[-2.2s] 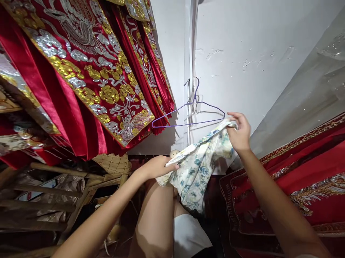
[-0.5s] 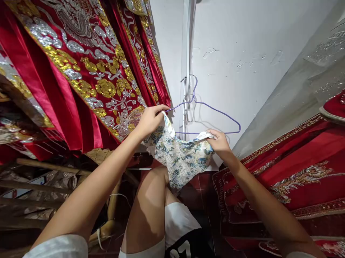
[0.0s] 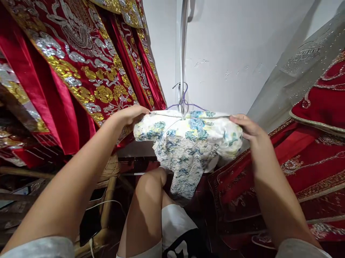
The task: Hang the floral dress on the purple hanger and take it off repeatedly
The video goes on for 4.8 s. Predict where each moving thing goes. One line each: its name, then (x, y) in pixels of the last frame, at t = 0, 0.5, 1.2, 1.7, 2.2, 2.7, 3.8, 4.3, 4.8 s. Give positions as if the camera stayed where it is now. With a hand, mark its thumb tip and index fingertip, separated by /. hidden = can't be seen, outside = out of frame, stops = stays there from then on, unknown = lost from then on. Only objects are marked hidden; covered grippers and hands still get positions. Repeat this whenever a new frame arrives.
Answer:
white and blue floral dress: (189, 143) (185, 150) (184, 169) (173, 147) (176, 157) (172, 154) (182, 147) (182, 146) (182, 141)
purple wire hanger: (183, 105) (184, 106) hidden hidden (179, 112) stops
left hand: (151, 117)/(150, 119) (144, 119)/(154, 128) unknown
right hand: (221, 118)/(220, 125) (226, 132)/(212, 131) (191, 222)/(182, 181) (175, 211)/(164, 201) (186, 176)/(185, 181) (179, 170)/(177, 181) (177, 166)/(175, 174) (182, 116)/(177, 121) (179, 130)/(179, 138)

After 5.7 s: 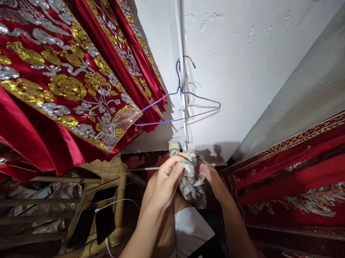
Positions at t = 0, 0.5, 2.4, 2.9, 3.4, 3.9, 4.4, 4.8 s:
white and blue floral dress: (191, 176) (202, 177) (196, 142) (198, 140) (165, 197) (153, 189) (185, 138) (181, 145)
purple wire hanger: (179, 102) (179, 102) (177, 95) (177, 92) (130, 144) (162, 145) (186, 99) (186, 99)
left hand: (184, 161)/(187, 164) (188, 186)/(185, 189) (153, 111)/(155, 112) (153, 120)/(154, 117) (145, 112)/(153, 117) (170, 138)/(165, 129) (176, 162)/(172, 151) (172, 172)/(171, 161)
right hand: (203, 164)/(196, 172) (197, 169)/(202, 166) unknown

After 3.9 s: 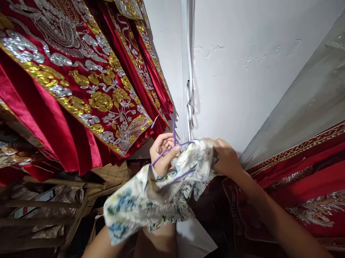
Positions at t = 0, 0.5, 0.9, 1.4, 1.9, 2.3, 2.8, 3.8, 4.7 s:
white and blue floral dress: (162, 193) (190, 147) (186, 153) (183, 157) (181, 161) (188, 155) (198, 155) (201, 161) (197, 152)
purple wire hanger: (175, 152) (197, 115) stops
left hand: (180, 146)/(174, 137) (182, 169)/(177, 158) (177, 179)/(176, 168) (182, 194)/(176, 176) unknown
right hand: (209, 158)/(204, 141) (220, 129)/(226, 116) (194, 172)/(194, 152) (188, 181)/(191, 184) (204, 181)/(204, 186) (204, 191)/(205, 198) (207, 180)/(206, 187) (205, 134)/(206, 139) (211, 185)/(213, 193)

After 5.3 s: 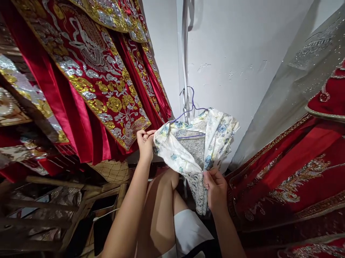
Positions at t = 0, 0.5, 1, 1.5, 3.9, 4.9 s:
white and blue floral dress: (197, 149) (202, 145) (189, 162) (191, 174) (197, 150) (175, 147)
left hand: (153, 133)/(146, 132) (161, 134)/(162, 127) (169, 149)/(170, 149) (192, 156)/(195, 154) (157, 128)/(157, 130) unknown
right hand: (204, 171)/(208, 179) (187, 174)/(190, 182) (196, 176)/(198, 186) (200, 152)/(189, 162) (237, 124)/(225, 127) (189, 202)/(185, 181)

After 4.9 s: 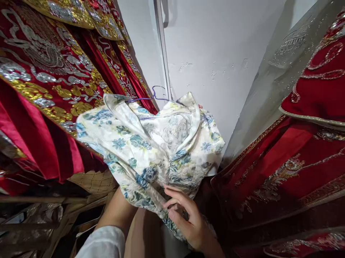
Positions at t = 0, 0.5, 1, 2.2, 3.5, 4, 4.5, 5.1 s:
white and blue floral dress: (156, 154) (156, 155) (164, 158) (176, 149) (172, 147) (172, 153) (165, 142) (176, 164)
right hand: (171, 213)/(166, 191) (183, 182)/(177, 182) (175, 175)/(177, 189) (173, 149)/(174, 157) (175, 132)/(176, 137) (172, 134)/(171, 142) (176, 146)/(181, 153) (172, 159)/(172, 166)

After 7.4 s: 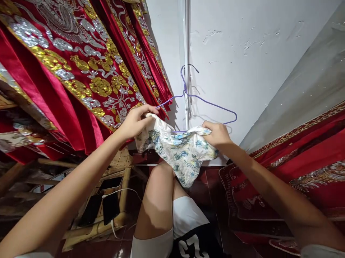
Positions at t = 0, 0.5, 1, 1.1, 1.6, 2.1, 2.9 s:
white and blue floral dress: (181, 149) (194, 140) (193, 141) (192, 139) (173, 196) (189, 145) (177, 137)
purple wire hanger: (189, 106) (184, 96) (184, 95) (183, 95) (140, 149) (204, 102) (188, 94)
left hand: (154, 119)/(158, 115) (159, 111)/(159, 112) (152, 110)/(146, 113) (155, 110)/(149, 113) (147, 106)/(157, 126) unknown
right hand: (203, 133)/(203, 132) (232, 108)/(236, 108) unknown

